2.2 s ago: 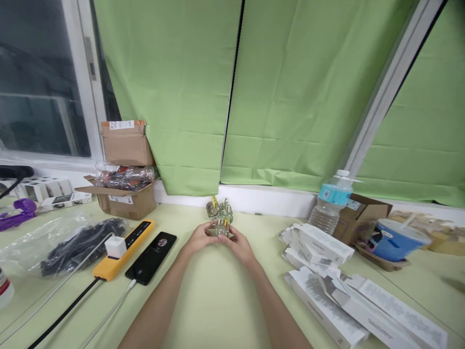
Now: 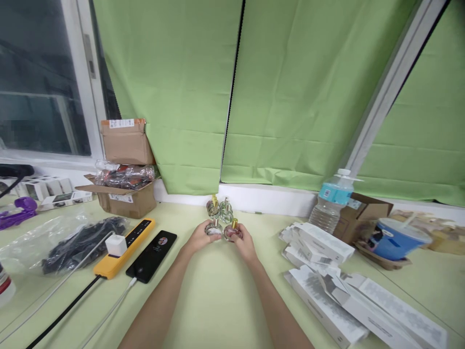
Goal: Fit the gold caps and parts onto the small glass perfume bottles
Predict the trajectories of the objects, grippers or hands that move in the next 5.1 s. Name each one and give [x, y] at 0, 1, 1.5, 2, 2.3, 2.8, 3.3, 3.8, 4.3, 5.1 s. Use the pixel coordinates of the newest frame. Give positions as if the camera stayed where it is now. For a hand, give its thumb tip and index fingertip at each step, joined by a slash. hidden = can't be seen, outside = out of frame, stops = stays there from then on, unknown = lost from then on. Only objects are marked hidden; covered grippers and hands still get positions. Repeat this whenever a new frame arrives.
left hand: [221, 238]/[218, 226] [224, 238]/[220, 229] [224, 238]/[221, 230] [223, 236]/[219, 230] [217, 225]/[214, 224] [217, 219]/[216, 220] stops
right hand: [231, 235]/[231, 230] [230, 238]/[228, 230] [227, 230]/[227, 232] [229, 228]/[229, 233] [237, 224]/[238, 235] [243, 223]/[236, 227] [239, 223]/[233, 225] stops

